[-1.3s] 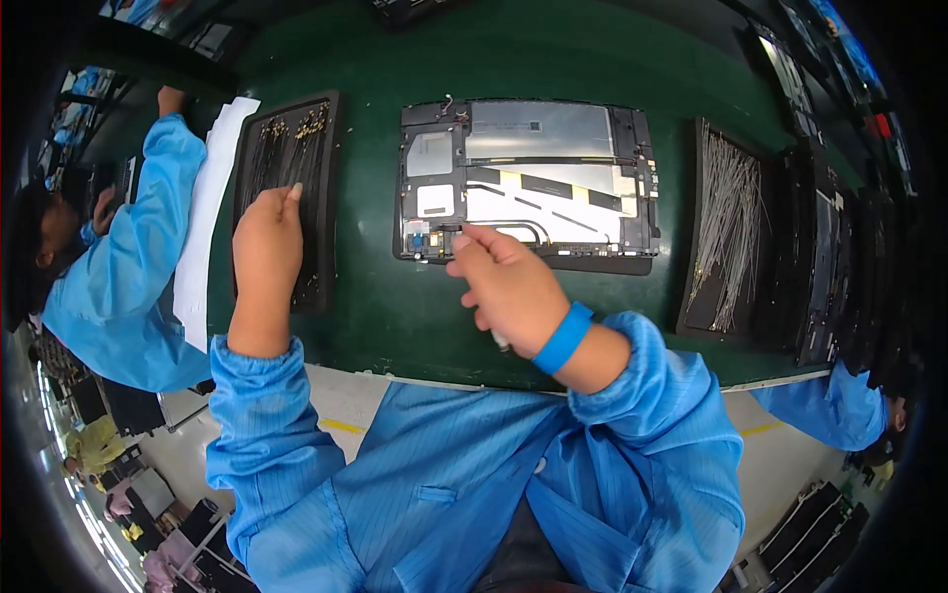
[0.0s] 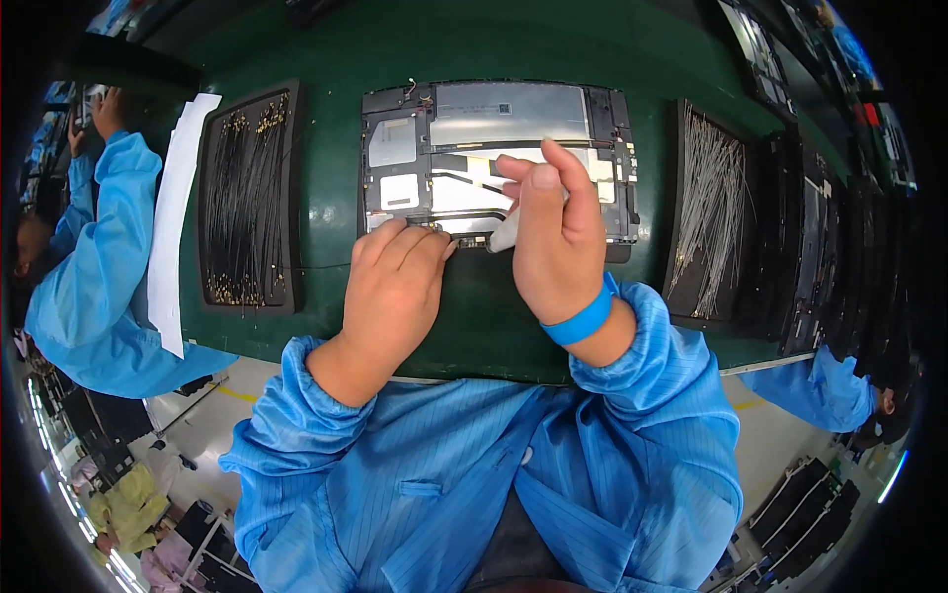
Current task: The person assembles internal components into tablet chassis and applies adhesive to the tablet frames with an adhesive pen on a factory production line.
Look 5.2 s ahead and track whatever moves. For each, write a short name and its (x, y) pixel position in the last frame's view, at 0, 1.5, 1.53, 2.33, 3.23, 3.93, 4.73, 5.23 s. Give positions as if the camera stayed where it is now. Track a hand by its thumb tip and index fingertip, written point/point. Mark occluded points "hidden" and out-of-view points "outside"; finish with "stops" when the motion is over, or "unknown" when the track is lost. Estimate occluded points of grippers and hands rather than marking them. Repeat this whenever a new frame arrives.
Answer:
tablet chassis on foam pad: (498, 163) (501, 159) (502, 161) (493, 184) (481, 186) (478, 183) (507, 190) (504, 189)
white adhesive pen: (505, 233) hidden hidden (496, 236) hidden hidden (591, 315) (592, 283)
thin black cable: (323, 267) (321, 254) (321, 259) (412, 279) hidden hidden hidden hidden
thin gray cable: hidden hidden hidden hidden hidden (692, 300) (537, 321) (521, 272)
left hand: (439, 256)/(444, 239) (431, 252)/(427, 237) (427, 264)/(419, 248) (427, 319)/(426, 303) (373, 253)/(392, 266) (368, 249)/(389, 262) (504, 326)/(516, 310) (501, 282)/(514, 269)
right hand: (534, 178)/(538, 142) (451, 197)/(457, 188) (459, 191)/(463, 185) (518, 161)/(508, 149) (698, 287)/(706, 274) (703, 308)/(708, 295) (567, 315)/(592, 249) (642, 242)/(636, 210)

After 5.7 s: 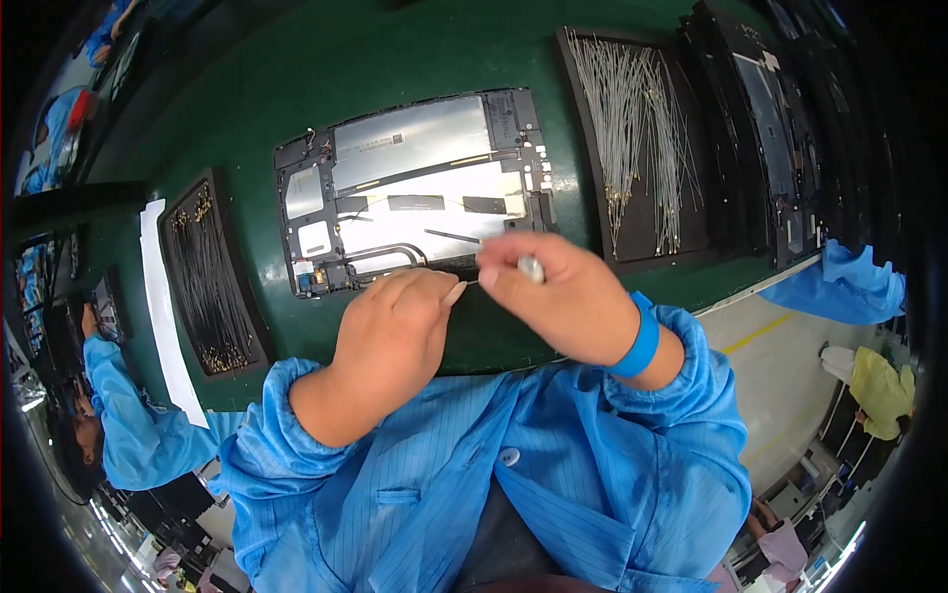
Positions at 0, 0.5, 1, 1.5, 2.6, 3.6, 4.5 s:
tablet chassis on foam pad: (412, 190) (412, 190) (410, 191) (408, 192) (182, 87) (129, 118) (129, 118)
white adhesive pen: (529, 268) (531, 263) (513, 251) hidden hidden hidden (447, 318)
thin gray cable: (468, 282) (338, 308) (340, 329) (333, 329) hidden hidden hidden
left hand: (448, 301)/(449, 286) (457, 292)/(464, 272) (450, 281)/(458, 264) (442, 297)/(448, 269) (159, 129)/(185, 120) (281, 159)/(265, 151) (347, 305)/(348, 284)
right hand: (490, 269)/(486, 261) (499, 253)/(496, 230) (541, 227)/(538, 195) (455, 263)/(459, 242) (285, 114)/(327, 98) (406, 349)/(414, 332) (386, 269)/(388, 306)

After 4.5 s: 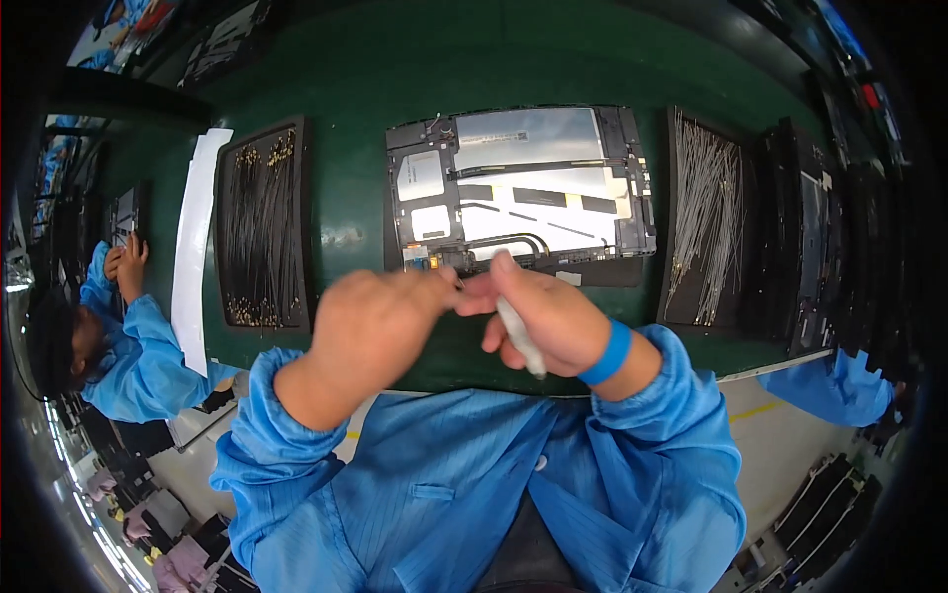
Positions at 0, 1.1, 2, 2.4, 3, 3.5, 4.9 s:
tablet chassis on foam pad: (518, 190) (514, 190) (512, 197) (509, 194) (512, 184) (493, 184) (516, 179)
white adhesive pen: (518, 334) (532, 253) (509, 249) (509, 241) hidden hidden (590, 252)
thin black cable: (456, 289) (352, 294) (359, 286) (434, 284) (450, 203) (464, 138) (464, 138)
thin gray cable: hidden hidden hidden hidden hidden (690, 236) (543, 255)
left hand: (430, 298)/(439, 279) (470, 280)/(474, 266) (412, 294)/(422, 305) (418, 309)/(426, 300) (413, 280)/(430, 291) (369, 235)/(397, 264) (517, 271)/(533, 252)
right hand: (478, 274)/(459, 308) (559, 222)/(553, 203) (505, 219)/(503, 214) (529, 186)/(516, 185) (442, 232)/(448, 226) (688, 259)/(695, 238) (621, 231)/(611, 215)

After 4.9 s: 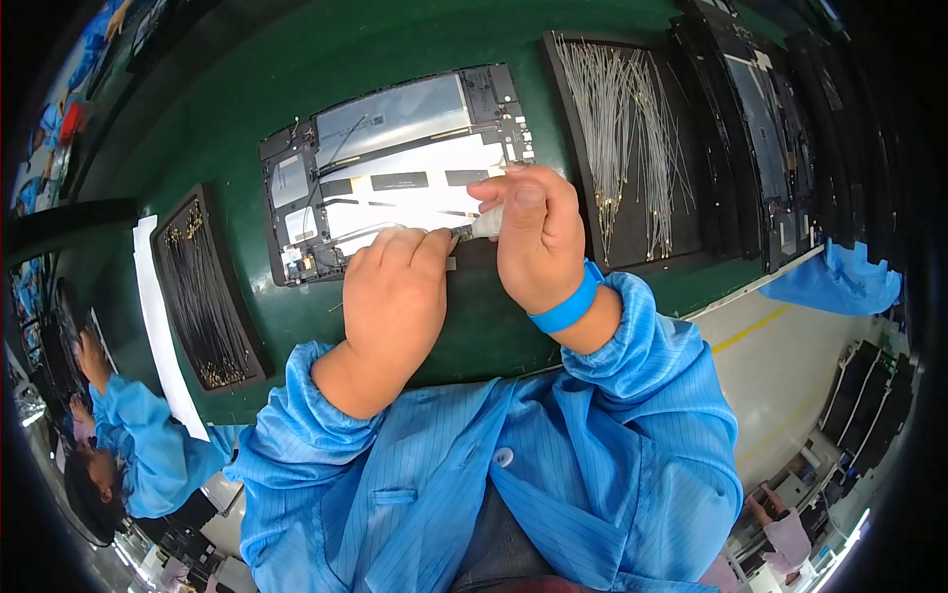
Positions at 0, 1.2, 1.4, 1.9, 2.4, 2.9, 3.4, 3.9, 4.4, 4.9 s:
tablet chassis on foam pad: (397, 170) (396, 173) (395, 173) (398, 172) (401, 176) (294, 47) (241, 46) stops
tablet chassis on foam pad: hidden hidden hidden hidden outside outside outside outside (394, 217) (394, 217)
white adhesive pen: (489, 222) (490, 217) (489, 217) (537, 263) (572, 299) (378, 83) (602, 9) (481, 76) hidden hidden
thin gray cable: (456, 237) (332, 297) (331, 296) (331, 298) hidden hidden hidden hidden hidden hidden
left hand: (435, 261)/(444, 238) (433, 255)/(441, 239) (434, 257)/(442, 239) (433, 262)/(440, 244) (289, 238)/(260, 228) (297, 228)/(289, 222) (294, 238)/(295, 237) (314, 190)/(340, 180) (279, 220)/(271, 205) (190, 278)/(192, 280)
right hand: (514, 189)/(505, 174) (523, 183)/(513, 160) (521, 185)/(511, 161) (470, 209)/(471, 196) (521, 207)/(532, 212) (347, 8)/(365, 30) outside outside/(461, 23) (415, 373)/(416, 345) (395, 312)/(401, 302)

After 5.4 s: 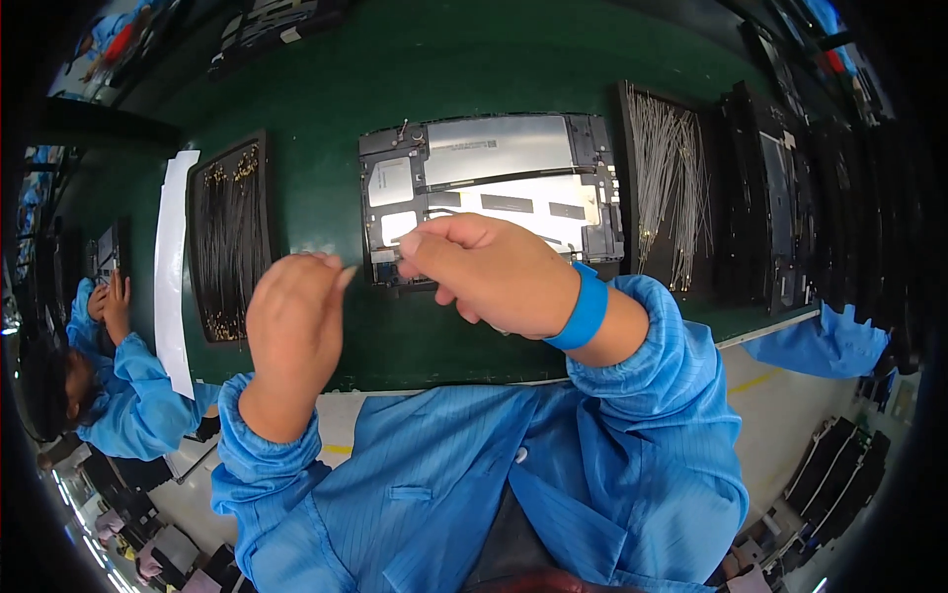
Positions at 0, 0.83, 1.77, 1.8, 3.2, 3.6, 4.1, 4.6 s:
white adhesive pen: hidden (498, 257) (492, 241) (490, 242) hidden (740, 316) (597, 293) (603, 255)
thin black cable: (373, 264) (325, 298) (480, 145) stops
thin gray cable: hidden hidden hidden hidden (680, 223) (706, 279) (555, 304) (499, 295)
left hand: (335, 277)/(333, 257) (445, 286)/(445, 270) (372, 287)/(375, 286) (362, 281)/(368, 281) (378, 268)/(406, 292) (492, 342)/(495, 307) (532, 318)/(547, 301) unknown
right hand: (413, 246)/(406, 250) (526, 225)/(516, 202) (520, 188)/(501, 190) (517, 189)/(499, 190) (676, 233)/(682, 220) (712, 292)/(735, 274) (572, 281)/(571, 262) (645, 230)/(639, 204)

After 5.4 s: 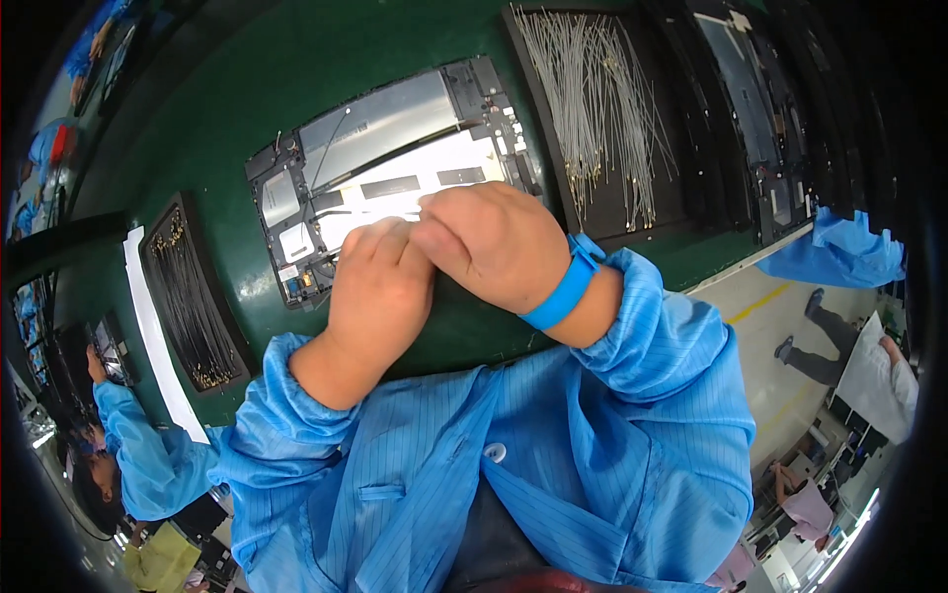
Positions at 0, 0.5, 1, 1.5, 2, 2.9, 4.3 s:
tablet chassis on foam pad: (391, 178) (387, 189) (239, 28) stops
tablet chassis on foam pad: hidden outside outside outside (335, 90) (387, 195) hidden
white adhesive pen: (556, 269) (575, 295) (437, 18) outside (389, 335) hidden (378, 271)
left hand: (422, 261)/(428, 242) (260, 249)/(272, 242) (282, 210)/(291, 214) (289, 218)/(293, 222) (249, 185)/(293, 170) (182, 283)/(184, 287) unknown
right hand: (431, 234)/(436, 219) (502, 194)/(509, 217) outside outside (306, 244)/(299, 268) (347, 329)/(355, 315) (390, 244)/(386, 216)

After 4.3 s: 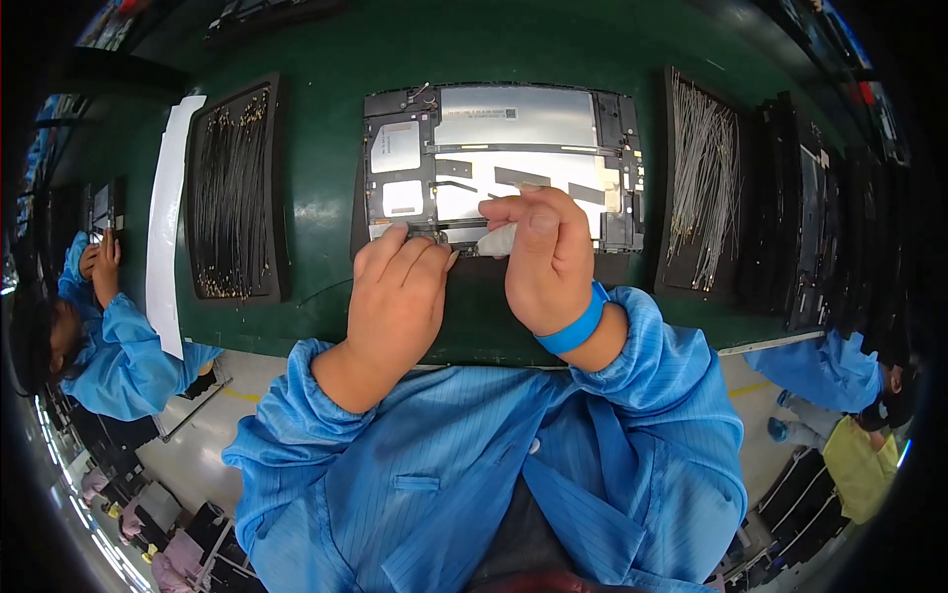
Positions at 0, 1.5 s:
white adhesive pen: (498, 240) (492, 216)
right hand: (528, 219)/(520, 192) (524, 151)/(501, 155)

